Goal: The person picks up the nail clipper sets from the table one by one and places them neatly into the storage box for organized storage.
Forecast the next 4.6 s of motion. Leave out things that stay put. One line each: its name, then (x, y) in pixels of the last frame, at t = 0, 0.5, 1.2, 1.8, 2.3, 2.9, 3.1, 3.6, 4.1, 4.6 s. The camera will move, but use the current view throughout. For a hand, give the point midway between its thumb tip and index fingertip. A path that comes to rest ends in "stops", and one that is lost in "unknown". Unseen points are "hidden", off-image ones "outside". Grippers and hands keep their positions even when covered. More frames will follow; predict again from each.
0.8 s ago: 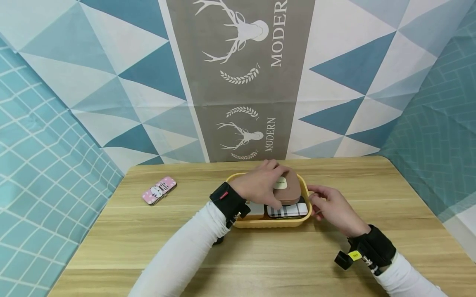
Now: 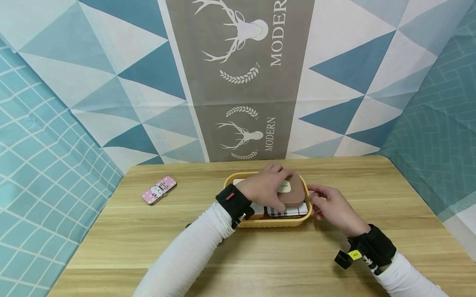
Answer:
left hand: (286, 191) (286, 193) (287, 194) (287, 194) (287, 195) (287, 193) (287, 191) (283, 186) (278, 182) (265, 178)

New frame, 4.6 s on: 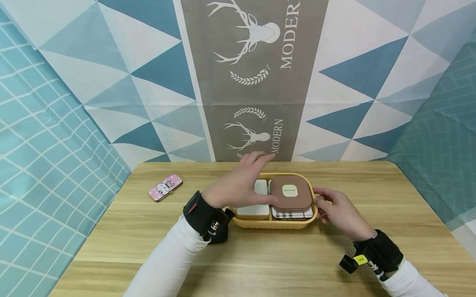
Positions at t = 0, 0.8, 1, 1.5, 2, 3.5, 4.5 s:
left hand: (273, 179) (248, 174) (242, 173) (230, 171) (217, 170) (174, 174) (166, 179)

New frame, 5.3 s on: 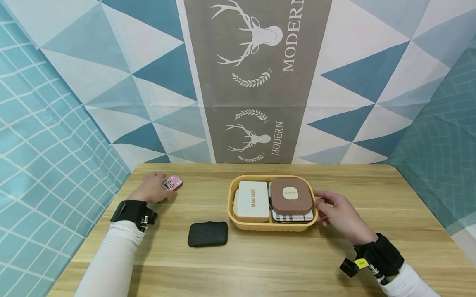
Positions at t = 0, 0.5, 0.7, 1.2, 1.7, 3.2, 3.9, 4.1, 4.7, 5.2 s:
pink cartoon nail clipper case: (167, 186) (166, 187) (166, 187) (167, 187) (166, 187) (174, 177) (182, 174) (186, 174) (195, 173) (204, 174)
left hand: (164, 185) (163, 189) (163, 190) (163, 190) (163, 190) (171, 179) (179, 175) (181, 175) (191, 174) (200, 175)

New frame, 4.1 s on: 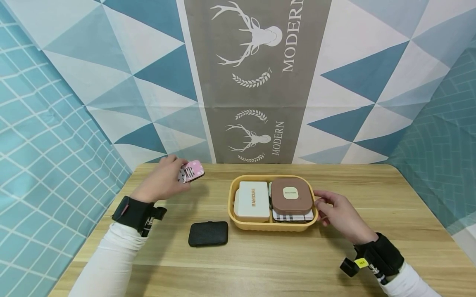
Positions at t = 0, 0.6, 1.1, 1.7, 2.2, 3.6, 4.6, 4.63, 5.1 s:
pink cartoon nail clipper case: (186, 173) (195, 173) (204, 173) (215, 174) (224, 175) (244, 180) (249, 183) stops
left hand: (182, 175) (191, 174) (200, 175) (212, 176) (222, 178) (242, 184) (248, 186) stops

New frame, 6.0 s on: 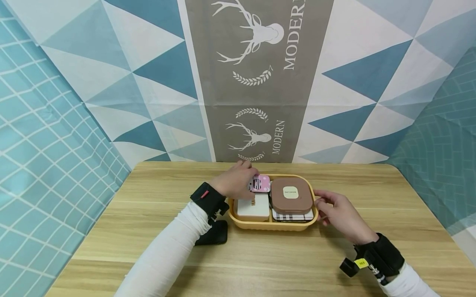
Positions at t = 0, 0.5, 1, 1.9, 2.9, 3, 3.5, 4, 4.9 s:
left hand: (252, 187) (253, 188) (253, 189) (253, 189) (244, 185) (243, 185) (236, 183) (228, 185) (212, 195)

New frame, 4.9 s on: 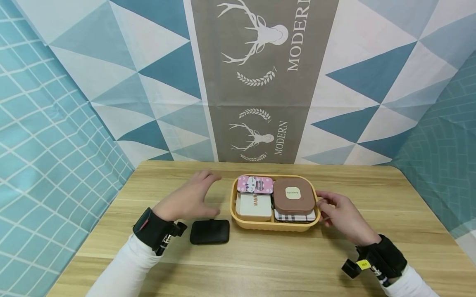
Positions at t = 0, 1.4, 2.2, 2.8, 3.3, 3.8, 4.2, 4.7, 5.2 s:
left hand: (215, 195) (213, 222) (211, 233) (209, 235) (208, 235) (208, 235) (206, 235) (204, 235) (201, 235)

